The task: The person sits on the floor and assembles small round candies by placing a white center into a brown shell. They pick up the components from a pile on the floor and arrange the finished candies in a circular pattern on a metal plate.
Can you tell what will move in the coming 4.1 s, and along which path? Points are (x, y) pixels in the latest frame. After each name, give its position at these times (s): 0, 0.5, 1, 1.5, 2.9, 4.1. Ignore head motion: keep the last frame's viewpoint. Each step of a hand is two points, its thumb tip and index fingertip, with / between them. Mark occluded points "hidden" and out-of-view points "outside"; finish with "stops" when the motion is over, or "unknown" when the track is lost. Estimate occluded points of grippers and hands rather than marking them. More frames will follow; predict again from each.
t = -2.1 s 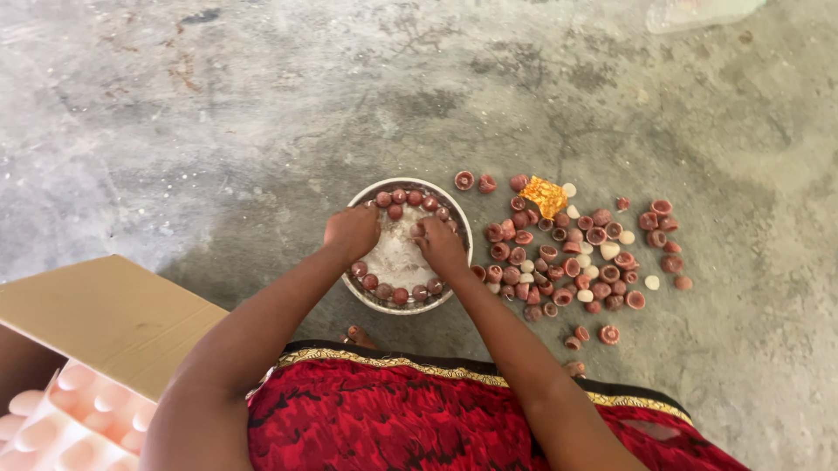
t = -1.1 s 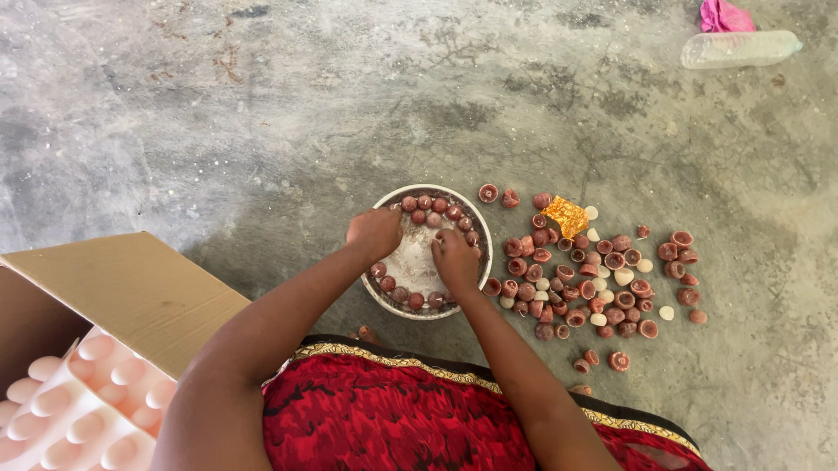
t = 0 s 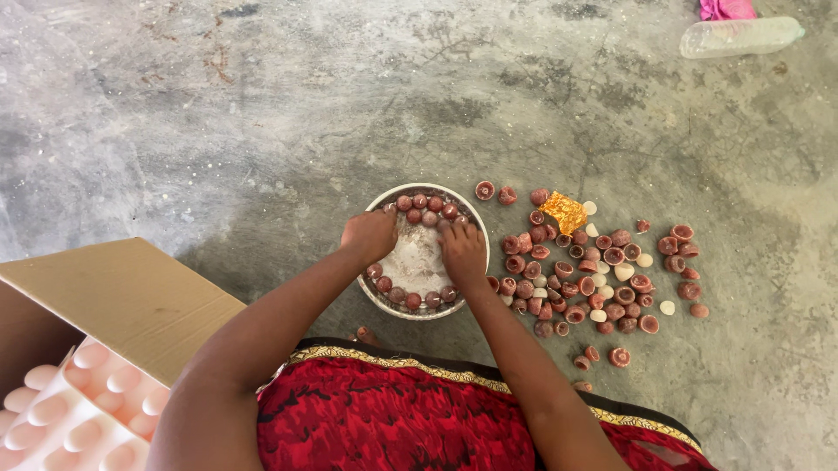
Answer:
reddish-brown candy shell: hidden hidden hidden (595, 267) (453, 254) (431, 241)
left hand: (391, 228)/(388, 219) (392, 227)/(388, 219) (403, 232)/(397, 225) (405, 236)/(401, 225) (458, 276)/(464, 237) (436, 240)/(421, 247)
right hand: (439, 240)/(442, 227) (443, 250)/(444, 242) (553, 259)/(563, 251) (595, 264)/(597, 263) (461, 248)/(447, 251) (518, 259)/(522, 252)

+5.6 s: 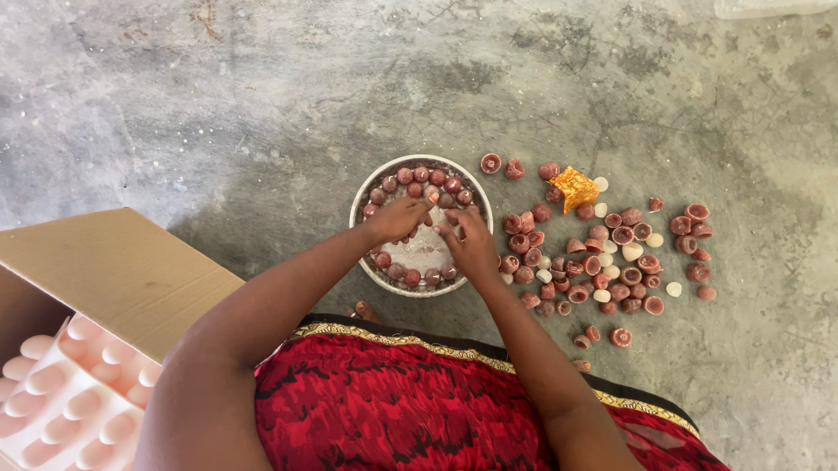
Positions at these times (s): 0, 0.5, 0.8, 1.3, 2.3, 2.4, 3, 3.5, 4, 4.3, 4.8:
dark brown candy shell: hidden (443, 247) (457, 230) (455, 227) (445, 230) stops
dark brown candy shell: hidden hidden hidden hidden (458, 231) (481, 228) (436, 245) (441, 244) stops
left hand: (432, 200)/(427, 227) (439, 210)/(429, 217) (430, 201)/(424, 209) (435, 200)/(423, 220) (453, 210)/(452, 223) (441, 199)/(440, 206) (437, 199)/(435, 197) (434, 198)/(432, 198) (436, 200)/(428, 212) (438, 207)/(432, 214) (439, 206)/(431, 214)
right hand: (437, 231)/(447, 218) (441, 260)/(443, 246) (445, 244)/(449, 235) (455, 236)/(452, 228) (456, 247)/(464, 228) (474, 239)/(484, 222) (433, 256)/(435, 245) (441, 250)/(442, 240) (547, 227)/(556, 221) (554, 287)/(556, 287) (558, 274)/(557, 259)

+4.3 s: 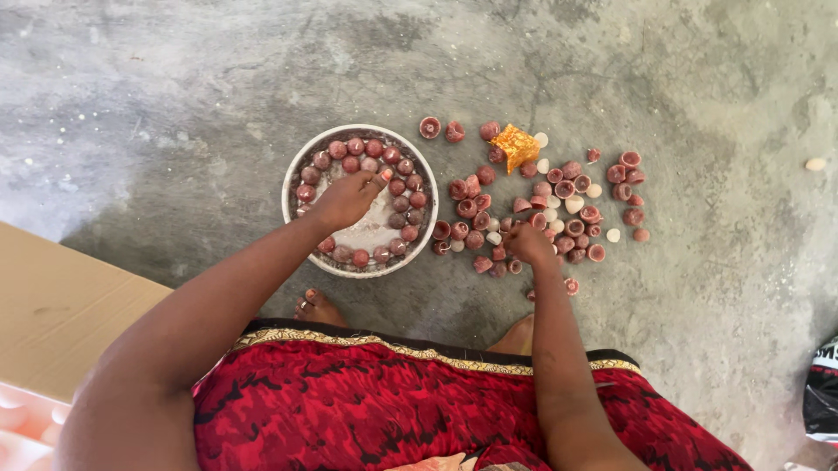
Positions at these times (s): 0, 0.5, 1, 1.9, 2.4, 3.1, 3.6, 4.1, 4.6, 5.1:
brown candy shell: hidden (514, 223) (505, 222) (408, 246) (436, 235) (372, 241) (365, 248) stops
left hand: (383, 181)/(377, 188) (384, 180)/(375, 188) (383, 184)/(371, 197) (394, 256)/(409, 235) (363, 240)/(370, 226) (345, 198)/(350, 182) (346, 195)/(348, 180) (354, 254)/(361, 243) (357, 234)/(367, 224) (376, 229)/(375, 224)
right hand: (506, 245)/(508, 245) (510, 233)/(508, 218) (498, 229)/(500, 210) (410, 241)/(395, 220) (437, 227)/(431, 225) (373, 252)/(370, 231) (379, 248)/(366, 236) (506, 222)/(508, 214) (449, 264)/(443, 254) (427, 248)/(433, 232)

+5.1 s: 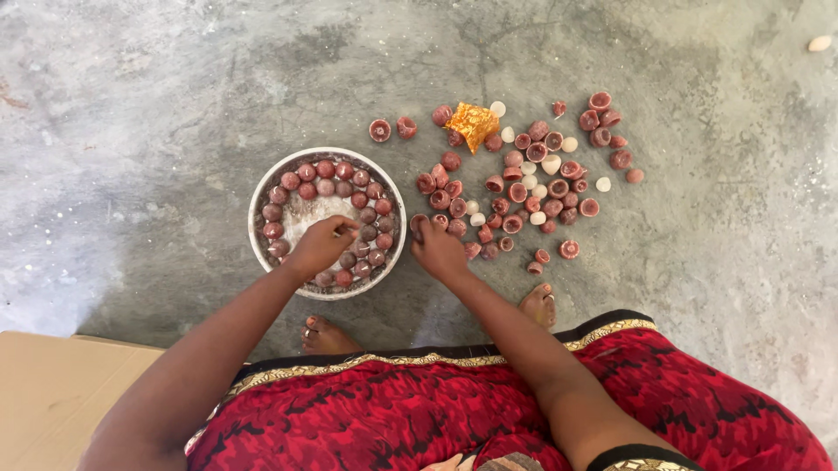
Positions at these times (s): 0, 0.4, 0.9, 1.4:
left hand: (356, 234)/(357, 228) (386, 223)/(390, 242) (400, 228)/(399, 239) (395, 226)/(397, 233)
right hand: (416, 241)/(419, 222) (403, 230)/(409, 210) (528, 265)/(546, 264) (506, 246)/(517, 232)

